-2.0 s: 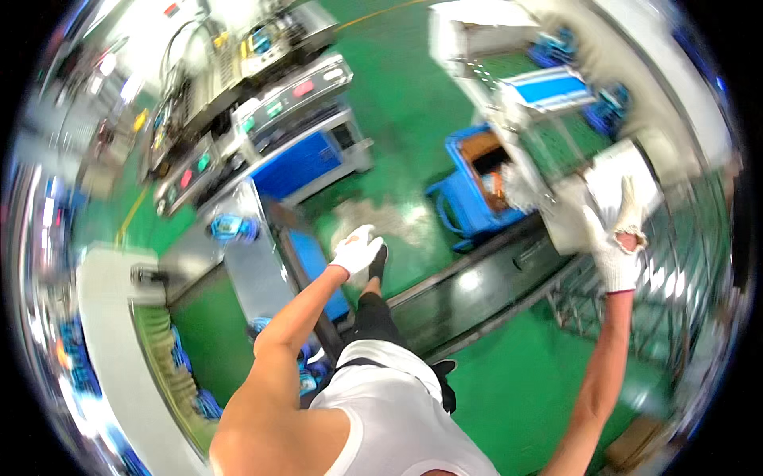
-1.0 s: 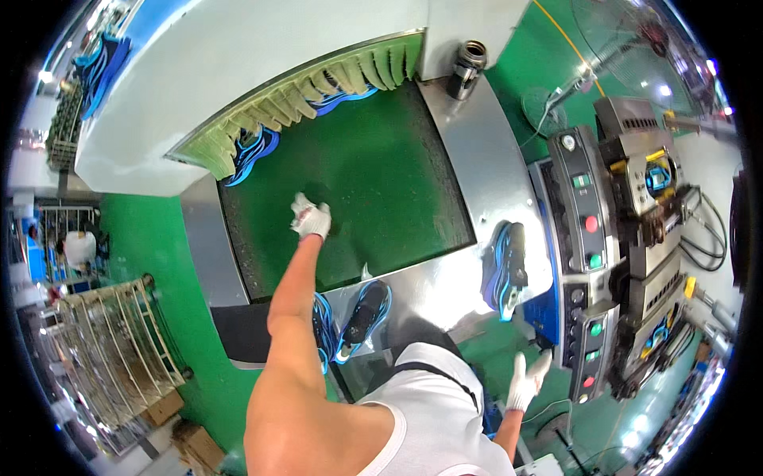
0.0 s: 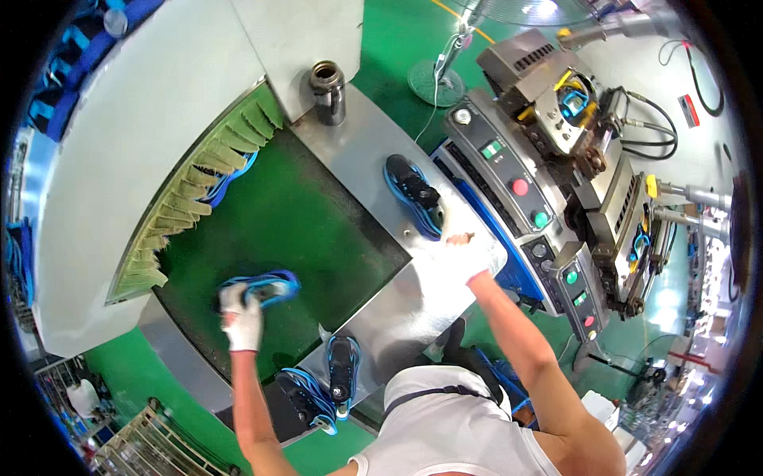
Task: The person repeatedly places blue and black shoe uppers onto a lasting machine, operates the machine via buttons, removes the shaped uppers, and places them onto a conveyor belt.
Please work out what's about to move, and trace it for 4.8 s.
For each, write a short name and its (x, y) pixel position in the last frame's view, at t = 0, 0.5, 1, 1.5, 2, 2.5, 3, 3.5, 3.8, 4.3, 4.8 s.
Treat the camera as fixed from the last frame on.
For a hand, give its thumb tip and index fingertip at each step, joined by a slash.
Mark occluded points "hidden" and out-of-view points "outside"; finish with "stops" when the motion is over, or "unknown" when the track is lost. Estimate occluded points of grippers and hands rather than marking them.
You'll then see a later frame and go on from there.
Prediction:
black and blue sneaker: (262, 289) (648, 287) (588, 366) (649, 304) (626, 238) (654, 240) stops
black and blue sneaker: (638, 248) (638, 248) (620, 222) (634, 256) (411, 314) (426, 264) (423, 279) stops
black and blue sneaker: (573, 101) (573, 101) (573, 101) (573, 101) (573, 101) (573, 101) (573, 101) (573, 101) (573, 101) (567, 97) (589, 91)
black and blue sneaker: (229, 178) (229, 178) (229, 178) (229, 178) (229, 178) (229, 178) (239, 168) (344, 258) (496, 279) (626, 260) (620, 209)
left hand: (250, 297)/(244, 288) (625, 329)/(644, 310) (621, 236)/(619, 213) (633, 264)/(632, 240) (422, 337)/(375, 321) (452, 299)/(417, 278) (232, 190)/(224, 170) (344, 270)/(321, 247) (483, 278)/(485, 233) (573, 110)/(567, 81) (583, 96)/(578, 69)
right hand: (418, 241)/(441, 201) (602, 330)/(599, 306) (565, 390)/(559, 389) (637, 320)/(636, 316) (621, 227)/(623, 233) (555, 278)/(578, 260) (552, 320)/(572, 300) (513, 327)/(525, 313) (548, 277)/(501, 270) (633, 292)/(624, 263) (623, 241)/(617, 229)

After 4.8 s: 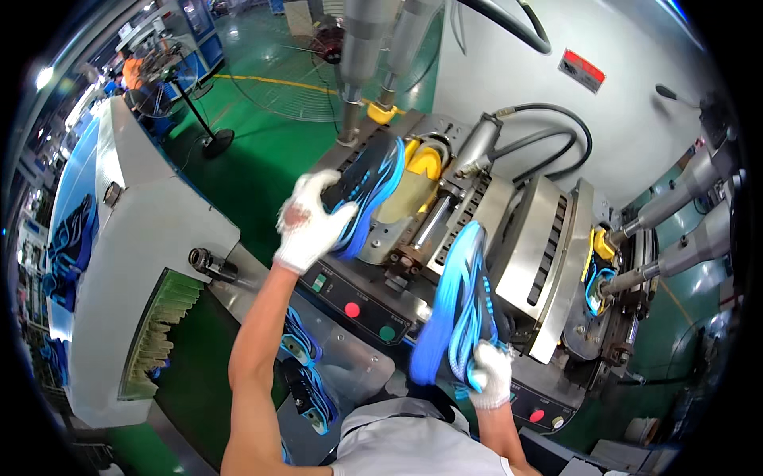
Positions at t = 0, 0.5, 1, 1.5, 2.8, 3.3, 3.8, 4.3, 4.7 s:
black and blue sneaker: (364, 193) (259, 411) (280, 421) (281, 416) outside outside stops
black and blue sneaker: (459, 309) (414, 193) (394, 194) (399, 177) stops
left hand: (349, 208)/(334, 180) (266, 415)/(246, 409) (304, 426)/(283, 437) (290, 430)/(287, 434) outside outside (189, 393)/(185, 393) (261, 411)/(258, 411) (381, 438)/(386, 429)
right hand: (474, 347)/(472, 330) (419, 171)/(423, 173) (389, 183)/(413, 165) (354, 394)/(370, 357) unknown

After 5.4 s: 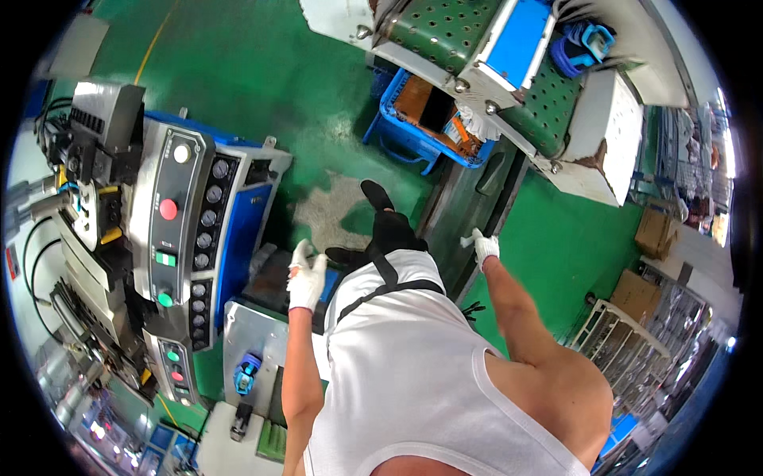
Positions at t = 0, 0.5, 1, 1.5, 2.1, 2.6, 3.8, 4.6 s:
black and blue sneaker: (75, 197) (75, 197) (75, 197) (75, 197) (75, 197) (81, 183) (287, 370) (280, 354)
black and blue sneaker: (353, 443) (353, 443) (353, 443) (349, 438) (212, 423) (155, 181) (115, 129) (74, 162)
left hand: (320, 259)/(302, 242) (321, 306)/(314, 306) (348, 411)/(355, 421) (365, 434)/(366, 434) (221, 402)/(207, 406) (94, 173)/(90, 190) (287, 362)/(297, 380) (291, 340)/(294, 355)
right hand: (470, 225)/(474, 231) (409, 168)/(410, 174) (318, 181)/(323, 167) (264, 283)/(257, 267) (238, 380)/(226, 367) (221, 199)/(228, 183) (107, 135)/(110, 121) (243, 359)/(221, 360)

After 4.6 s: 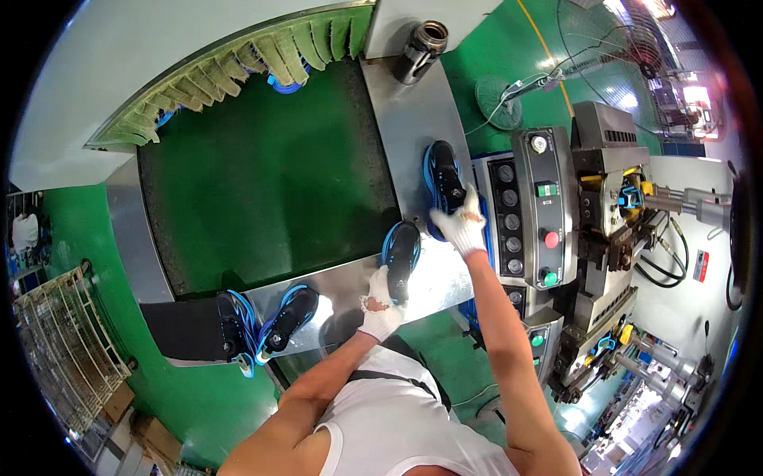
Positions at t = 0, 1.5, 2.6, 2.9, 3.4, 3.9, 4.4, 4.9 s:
black and blue sneaker: (445, 184) (463, 254) (466, 262) stops
black and blue sneaker: (401, 258) (437, 248) (437, 248) (437, 248) (437, 248) (437, 248) (437, 248) (431, 236)
black and blue sneaker: (631, 196) (631, 196) (622, 189) (617, 188) (513, 181) (353, 254) (351, 250) (345, 256)
black and blue sneaker: (287, 79) (320, 171) (593, 345) (595, 335) (629, 194) (604, 185) (639, 206) (639, 206)
left hand: (402, 293)/(383, 268) (301, 193)/(292, 166) (610, 194)/(617, 169) (619, 182)/(624, 159) (486, 196)/(489, 156) (357, 282)/(327, 260) (364, 281)/(332, 260) (339, 278)/(308, 255)
right hand: (443, 214)/(470, 190) (450, 257)/(473, 260) (575, 364)/(581, 332) (578, 368)/(579, 341) (626, 192)/(626, 190) (600, 169)/(600, 172) (518, 263)/(533, 250) (412, 236)/(438, 228)

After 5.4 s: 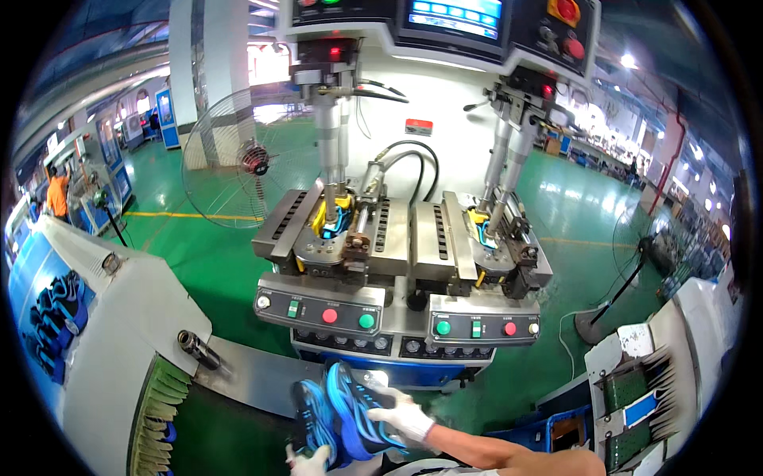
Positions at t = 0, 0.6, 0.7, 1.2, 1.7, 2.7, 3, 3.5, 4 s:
black and blue sneaker: (360, 411) (636, 416) (652, 423) (661, 396) stops
black and blue sneaker: (316, 422) (607, 386) (631, 382) (653, 374) stops
black and blue sneaker: (485, 233) (485, 233) (485, 233) (485, 233) (485, 233) (485, 233) (485, 233) (485, 233) (476, 252)
black and blue sneaker: (164, 475) (164, 475) (164, 475) (164, 475) (164, 475) outside (294, 440) (521, 330) (543, 354)
left hand: (328, 449)/(288, 446) (592, 405)/(589, 381) (618, 396)/(619, 371) (633, 394)/(635, 376) (227, 461)/(228, 464) outside (326, 443)/(317, 439) (483, 265)/(469, 247) (476, 249)/(471, 250)
right hand: (369, 416)/(379, 393) (623, 433)/(636, 432) (639, 436)/(651, 440) (664, 396)/(675, 397) (463, 419)/(465, 402) (374, 432)/(372, 418) (338, 449)/(325, 437) (529, 350)/(527, 353) (546, 378)/(546, 383)

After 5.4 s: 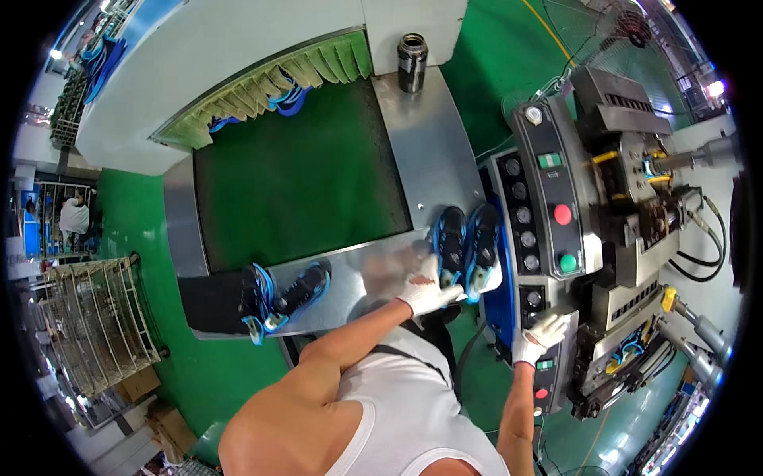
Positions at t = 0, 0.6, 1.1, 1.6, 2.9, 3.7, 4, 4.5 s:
black and blue sneaker: (483, 250) (479, 240) (468, 226) hidden (468, 248) stops
black and blue sneaker: (655, 170) (655, 170) (655, 170) (655, 170) (614, 162) (446, 196) (389, 265) (388, 263)
black and blue sneaker: (290, 99) (288, 98) (346, 202) (537, 286) (563, 322) (614, 167) (605, 163) (636, 177)
left hand: (460, 290)/(437, 255) (295, 93)/(281, 81) (340, 201)/(327, 178) (501, 254)/(525, 224) (618, 166)/(626, 153) (414, 216)/(406, 193) (381, 280)/(358, 265) (395, 280)/(372, 265)
right hand: (525, 329)/(558, 316) (475, 261)/(501, 258) (454, 251)/(481, 235) (550, 320)/(536, 282) (556, 372)/(562, 362) (618, 160)/(618, 162) (607, 148)/(608, 153) (530, 260)/(543, 245)

